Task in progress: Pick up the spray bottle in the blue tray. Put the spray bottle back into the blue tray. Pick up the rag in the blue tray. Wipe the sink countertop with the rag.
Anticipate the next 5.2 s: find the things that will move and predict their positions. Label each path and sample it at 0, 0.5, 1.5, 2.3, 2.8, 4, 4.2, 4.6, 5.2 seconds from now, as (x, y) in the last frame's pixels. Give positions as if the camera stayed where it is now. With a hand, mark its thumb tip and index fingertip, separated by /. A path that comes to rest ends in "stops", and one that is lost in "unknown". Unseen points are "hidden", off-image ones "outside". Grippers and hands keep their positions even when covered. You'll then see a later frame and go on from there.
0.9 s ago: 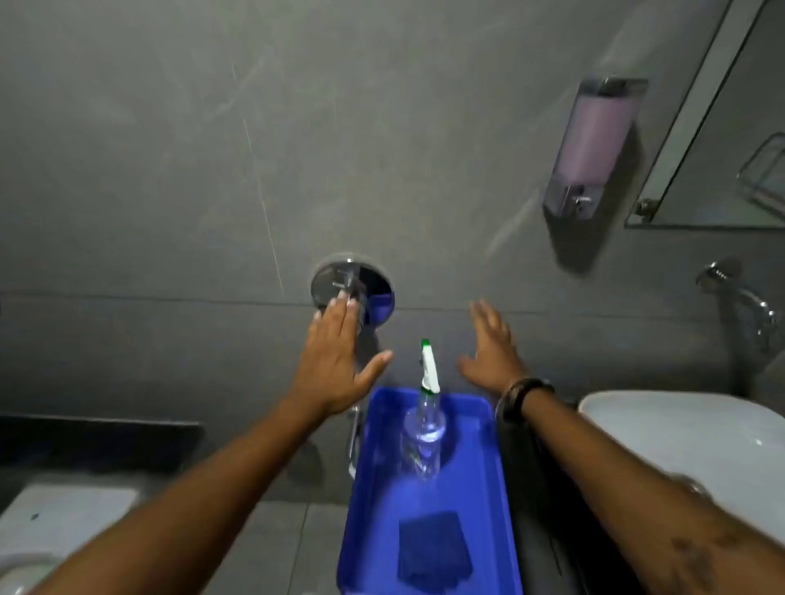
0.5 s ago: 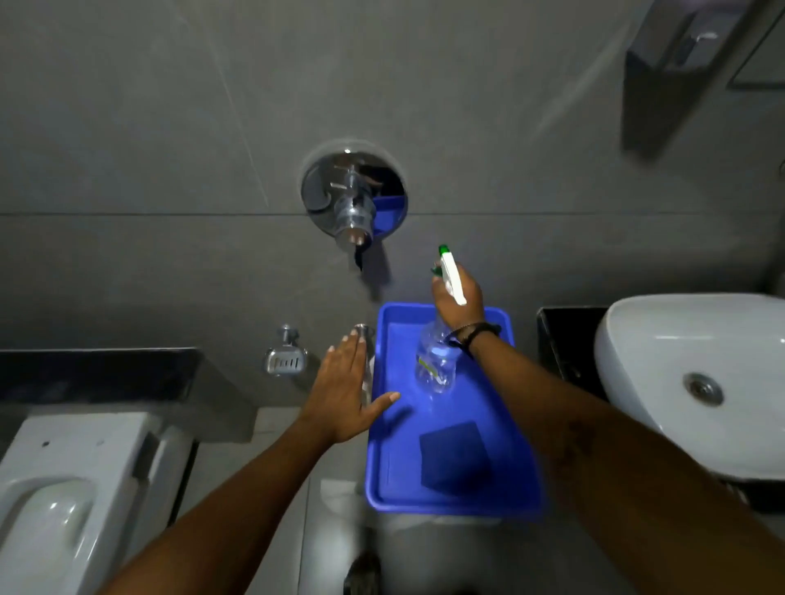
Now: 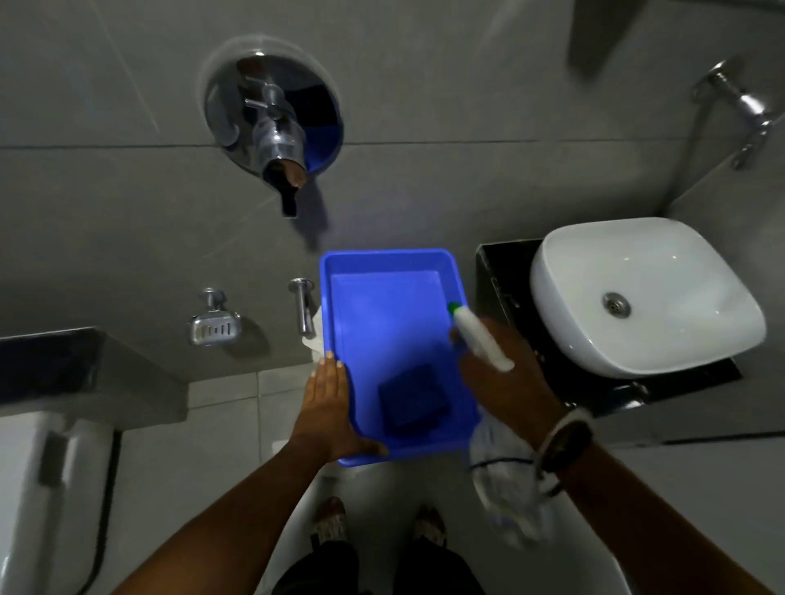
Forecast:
clear spray bottle with white and green trigger: (498, 444) (504, 549) (401, 289) stops
blue rag: (413, 400) (413, 400) (413, 400) (412, 396) (459, 380) (592, 389) (592, 390) (546, 337) (509, 250)
left hand: (388, 449)/(338, 361) (397, 456)/(344, 363) (389, 451)/(339, 358) (402, 397)/(388, 395) (453, 364)/(455, 365) (656, 443)/(592, 389) (661, 440)/(588, 387) (607, 400)/(554, 333) (520, 316)/(516, 258)
right hand: (461, 369)/(454, 360) (440, 428)/(448, 432) (410, 238)/(411, 215) (416, 391)/(437, 382) (460, 365)/(470, 362) (691, 327)/(689, 325) (674, 326)/(669, 329) (677, 323)/(670, 333) (658, 335)/(664, 328)

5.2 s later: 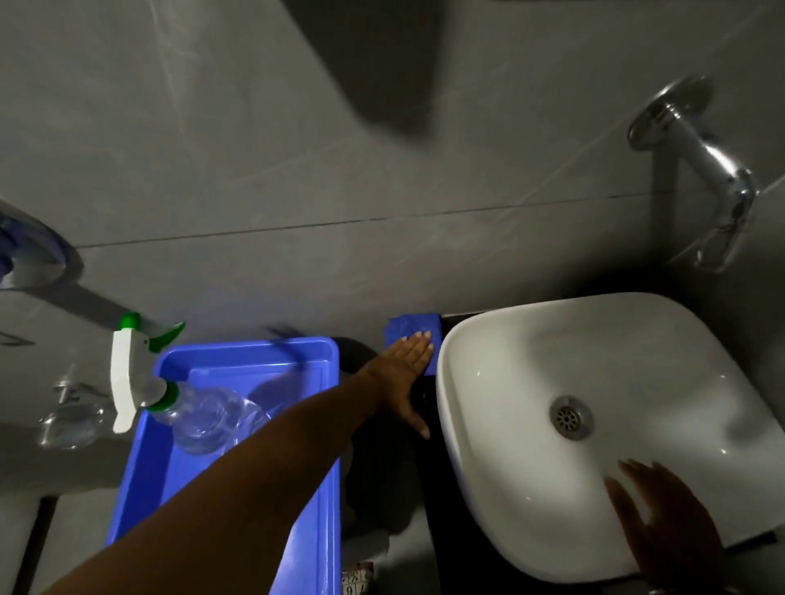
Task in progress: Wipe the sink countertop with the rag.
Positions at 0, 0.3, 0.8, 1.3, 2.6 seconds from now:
blue rag: (412, 339) (420, 451) outside (557, 578) outside
left hand: (421, 433)/(430, 345) (439, 492)/(430, 437) outside/(488, 561) (569, 500)/(487, 426) (515, 570)/(466, 519)
right hand: (609, 490)/(626, 472) (610, 481)/(624, 481) outside outside/(509, 579) outside

